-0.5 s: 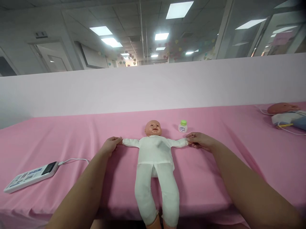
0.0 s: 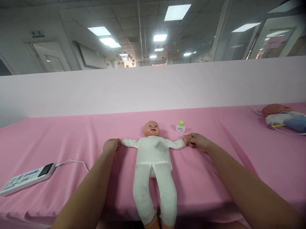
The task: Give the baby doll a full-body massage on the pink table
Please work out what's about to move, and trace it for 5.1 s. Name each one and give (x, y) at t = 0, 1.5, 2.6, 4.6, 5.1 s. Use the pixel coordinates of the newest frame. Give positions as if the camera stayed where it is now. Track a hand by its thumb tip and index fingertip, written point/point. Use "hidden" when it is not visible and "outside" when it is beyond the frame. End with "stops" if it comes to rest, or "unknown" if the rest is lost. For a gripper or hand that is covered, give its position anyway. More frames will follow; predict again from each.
baby doll in white clothes: (153, 162) (154, 163) (158, 160) (156, 156) (157, 156)
right hand: (184, 138)/(186, 141) (187, 140)/(188, 140) (193, 129)/(192, 130) (188, 136)/(187, 135) (189, 134)/(186, 134)

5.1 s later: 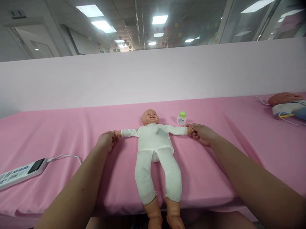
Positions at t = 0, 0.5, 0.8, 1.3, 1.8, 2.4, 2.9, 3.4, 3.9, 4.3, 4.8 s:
left hand: (116, 133)/(117, 132) (120, 132)/(117, 132) (117, 132)/(117, 131) (120, 134)/(118, 131) (119, 131)/(117, 133) (120, 134)/(118, 131) (115, 132)/(117, 131) (123, 130)/(123, 131) (138, 129)/(137, 128) (147, 141)/(151, 136) (124, 126)/(123, 127)
right hand: (190, 127)/(186, 126) (189, 129)/(187, 127) (189, 125)/(187, 127) (190, 126)/(187, 123) (189, 124)/(188, 127) (188, 129)/(186, 124) (190, 123)/(188, 127) (185, 124)/(184, 124) (175, 124)/(175, 120) (163, 141)/(153, 139) (181, 121)/(184, 118)

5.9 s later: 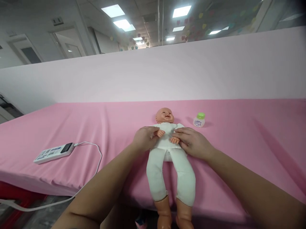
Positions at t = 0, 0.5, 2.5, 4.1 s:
left hand: (160, 135)/(162, 131) (136, 122)/(136, 123) (142, 121)/(140, 121) (143, 120)/(141, 120)
right hand: (181, 139)/(172, 135) (201, 127)/(203, 125) (199, 121)/(200, 117) (198, 121)/(203, 118)

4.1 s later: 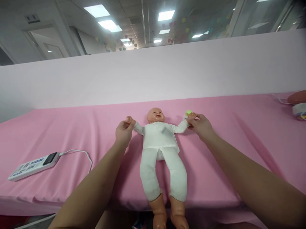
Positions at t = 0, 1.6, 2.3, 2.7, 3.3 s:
left hand: (134, 123)/(132, 123) (131, 122)/(130, 125) (150, 138)/(153, 134) (137, 125)/(136, 125) (129, 123)/(129, 125)

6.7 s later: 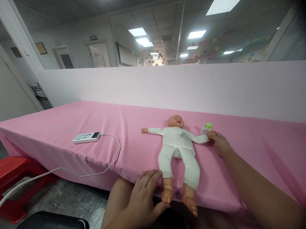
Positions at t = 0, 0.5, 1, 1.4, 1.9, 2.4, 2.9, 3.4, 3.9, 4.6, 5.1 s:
baby doll in white clothes: (177, 147) (179, 152) (179, 153) (178, 151) (177, 146) (182, 144) (180, 144) (178, 146) (181, 144) (180, 142) (178, 145)
left hand: (167, 205)/(162, 173) (162, 191)/(160, 173) (157, 187)/(160, 174) (162, 190)/(157, 169) (159, 177)/(153, 166) (162, 164)/(160, 153) (177, 148)/(172, 140) (159, 176)/(152, 168) (163, 173)/(155, 166) (176, 146)/(172, 137) (163, 173)/(162, 163)
right hand: (207, 135)/(209, 134) (207, 134)/(209, 133) (207, 134)/(208, 134) (206, 134)/(207, 133) (206, 135)/(206, 133) (196, 132)/(196, 123) (188, 140)/(180, 136) (204, 133)/(206, 129) unknown

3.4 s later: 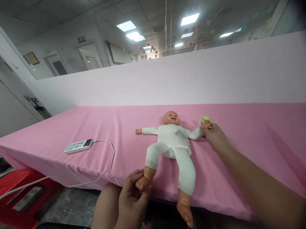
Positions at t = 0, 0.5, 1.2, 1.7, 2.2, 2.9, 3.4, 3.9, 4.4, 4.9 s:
left hand: (150, 185)/(143, 175) (153, 182)/(147, 173) (169, 148)/(165, 138) (155, 180)/(153, 169) (151, 192)/(151, 180) (165, 153)/(163, 145) (158, 193)/(156, 178) (157, 188)/(155, 175) (170, 156)/(166, 146) unknown

